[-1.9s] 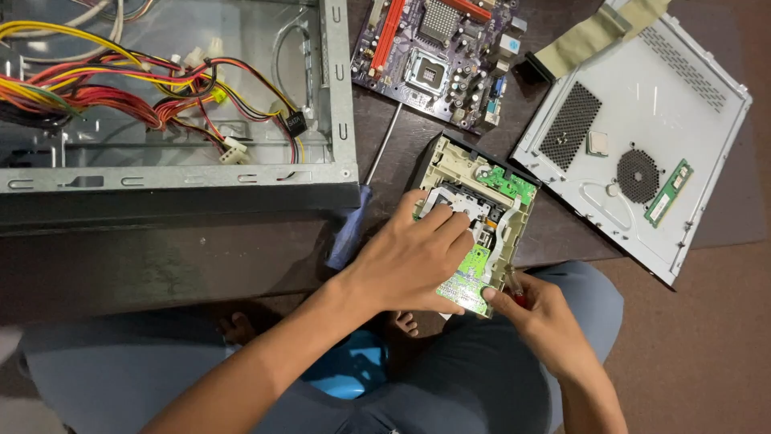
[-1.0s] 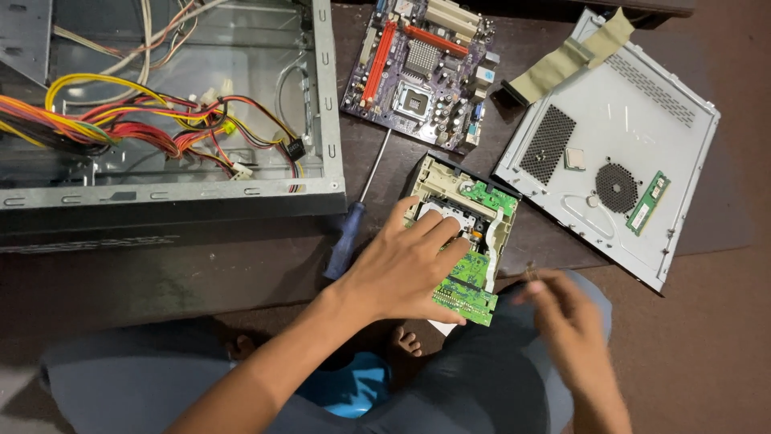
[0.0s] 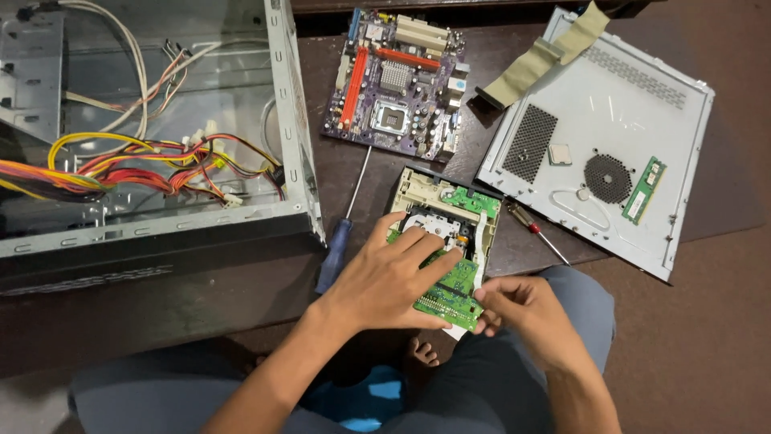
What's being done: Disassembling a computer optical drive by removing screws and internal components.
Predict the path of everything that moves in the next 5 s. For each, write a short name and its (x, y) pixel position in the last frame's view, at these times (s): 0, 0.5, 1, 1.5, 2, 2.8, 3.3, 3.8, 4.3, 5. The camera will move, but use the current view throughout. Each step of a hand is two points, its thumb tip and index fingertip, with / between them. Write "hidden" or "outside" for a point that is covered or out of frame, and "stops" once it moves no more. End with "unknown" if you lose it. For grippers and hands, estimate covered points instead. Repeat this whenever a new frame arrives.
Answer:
green drive controller circuit board: (441, 289) (445, 297) (444, 295) (443, 301) (439, 300) (439, 301) (443, 311) (357, 351) (433, 320) (300, 393)
left hand: (446, 323)/(455, 251) (455, 333)/(456, 257) (449, 327)/(467, 263) (449, 332)/(449, 271) (441, 333)/(439, 283) (438, 334)/(437, 292) (444, 344)/(440, 299) (313, 414)/(375, 311) (383, 359)/(415, 308) (301, 383)/(279, 361)
right hand: (480, 298)/(474, 305) (478, 281)/(474, 291) (460, 229)/(451, 250) (448, 264)/(428, 267) (469, 204)/(460, 190) (414, 243)/(414, 246) (425, 211)/(406, 204) (473, 320)/(465, 285) (465, 348)/(456, 323) (415, 384)/(402, 347)

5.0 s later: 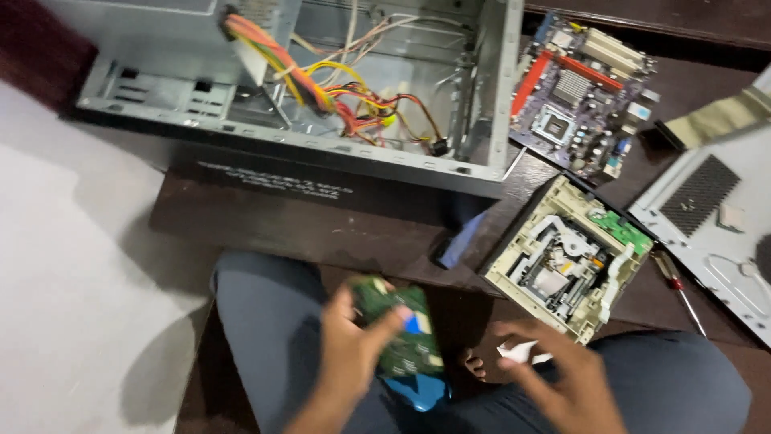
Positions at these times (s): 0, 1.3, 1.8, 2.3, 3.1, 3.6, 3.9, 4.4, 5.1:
green drive controller circuit board: (395, 328) (602, 406) (593, 428) (503, 414) outside (759, 202) stops
opened beige optical drive: (566, 260) (566, 260) (566, 260) (566, 260) (579, 264) (579, 274) (565, 286) (565, 270) (556, 266)
left hand: (405, 317)/(388, 293) (629, 360)/(637, 343) (650, 416)/(656, 422) (568, 361)/(583, 353) (520, 317)/(533, 285) (526, 316)/(531, 298) (531, 335)/(524, 317) (531, 327)/(533, 308) (535, 280)/(565, 250)
right hand: (503, 367)/(501, 330) outside/(609, 411) unknown

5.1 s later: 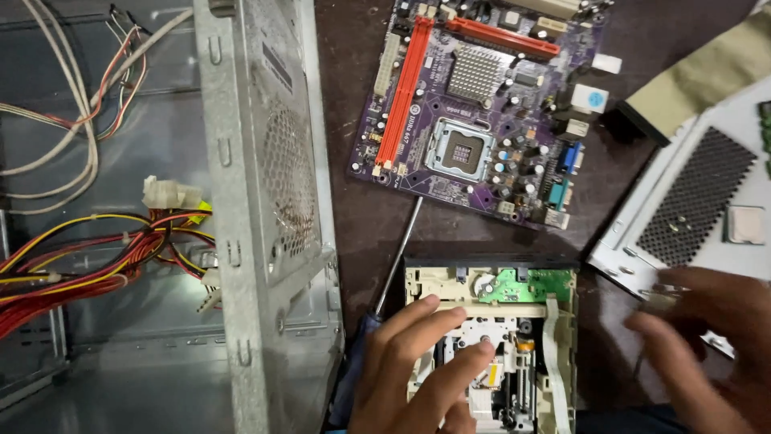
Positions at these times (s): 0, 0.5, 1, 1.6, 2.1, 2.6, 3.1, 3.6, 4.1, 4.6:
large blue-handled screwdriver: (373, 316) (389, 285) outside outside (716, 399) (693, 399) (676, 366) (659, 270) (668, 121) (641, 133)
left hand: (458, 391)/(488, 358) (372, 382)/(357, 351) unknown
right hand: (647, 334)/(667, 285) (628, 290)/(654, 254) outside outside (671, 406)/outside (658, 407)/(750, 315) (615, 370)/(727, 287) (663, 299)/(659, 251) (668, 71)/(705, 48) (689, 220)/(701, 221)

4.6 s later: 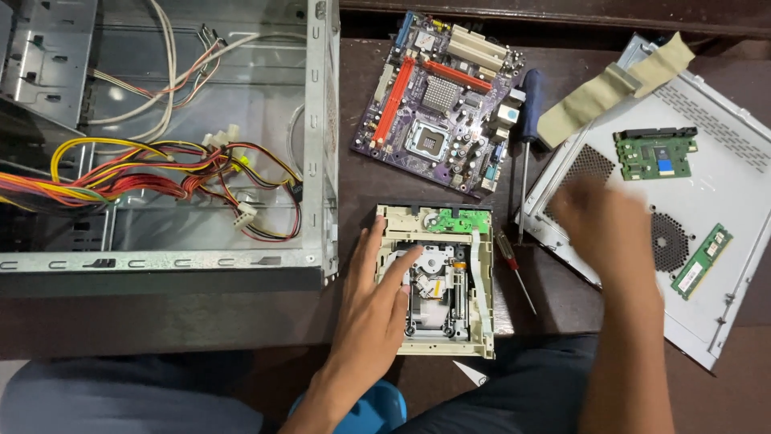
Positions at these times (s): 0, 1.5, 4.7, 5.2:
small screwdriver with clear and red handle: (514, 268) (449, 244) (429, 258) (421, 252)
left hand: (404, 291)/(422, 249) (432, 268)/(431, 257) (424, 268)/(424, 255) (421, 269)/(418, 255)
right hand: (556, 197)/(566, 201) (447, 263)/(451, 243) (474, 261)/(455, 260) (453, 265)/(430, 256)

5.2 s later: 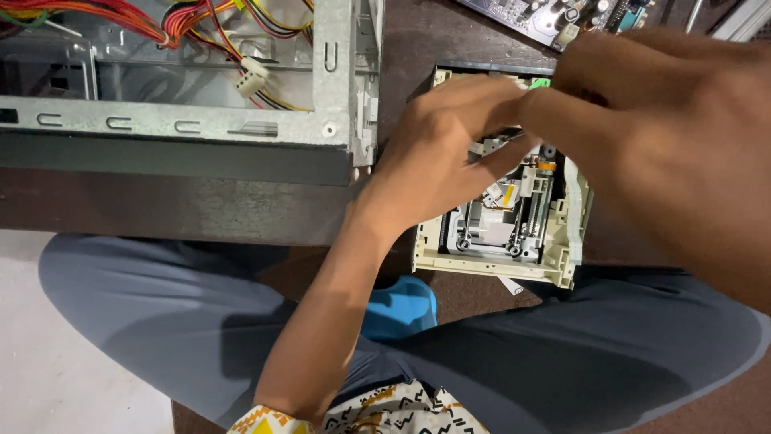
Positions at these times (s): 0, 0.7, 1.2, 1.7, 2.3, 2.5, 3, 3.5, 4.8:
small screwdriver with clear and red handle: (564, 99) (563, 108) (508, 125) (499, 160) (515, 152) (552, 133) (609, 103) (596, 112) (577, 124)
left hand: (526, 140)/(531, 115) (541, 130)/(547, 108) (545, 137)/(560, 109) (534, 170)/(542, 151) (541, 163)/(559, 140) (569, 148)/(580, 124) (563, 135)/(582, 111) (560, 137)/(573, 122) (548, 144)/(556, 131)
right hand: (585, 134)/(551, 118) (544, 169)/(545, 115) (585, 137)/(586, 117) outside outside outside (597, 103)/(627, 60) (588, 106)/(615, 63) (597, 114)/(636, 125)

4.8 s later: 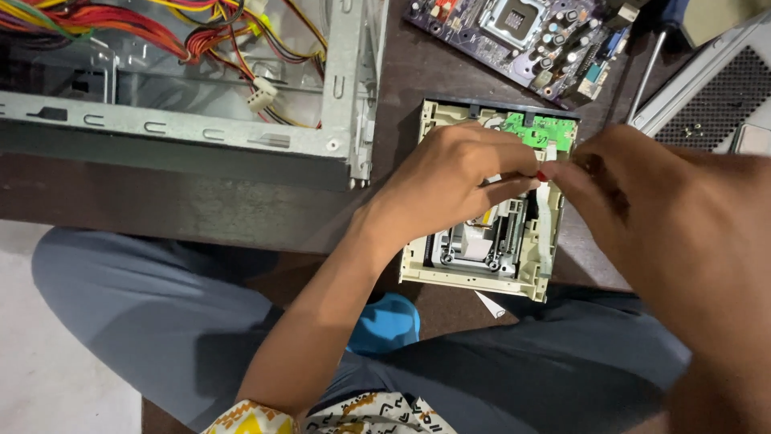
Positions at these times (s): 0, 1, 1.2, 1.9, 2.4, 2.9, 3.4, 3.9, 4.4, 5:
small screwdriver with clear and red handle: (549, 174) (546, 177) (566, 179) (548, 183) (577, 188) (571, 193) (559, 182) (549, 196) (567, 184) (437, 284)
left hand: (525, 188)/(531, 178) (524, 188)/(539, 182) (527, 185)/(539, 177) (529, 190)/(528, 175) (531, 205)/(524, 203) (532, 211)/(534, 195) (529, 205)/(534, 184) (525, 215)/(525, 190) (542, 205)/(530, 167) (451, 273)/(437, 270)
right hand: (565, 166)/(597, 178) (615, 214)/(566, 192) (595, 208)/(566, 153) (574, 182)/(563, 175) (581, 206)/(570, 168) (568, 192)/(568, 179) (532, 195)/(529, 177) (566, 196)/(553, 164) (536, 224)/(540, 203) (538, 166)/(533, 148)

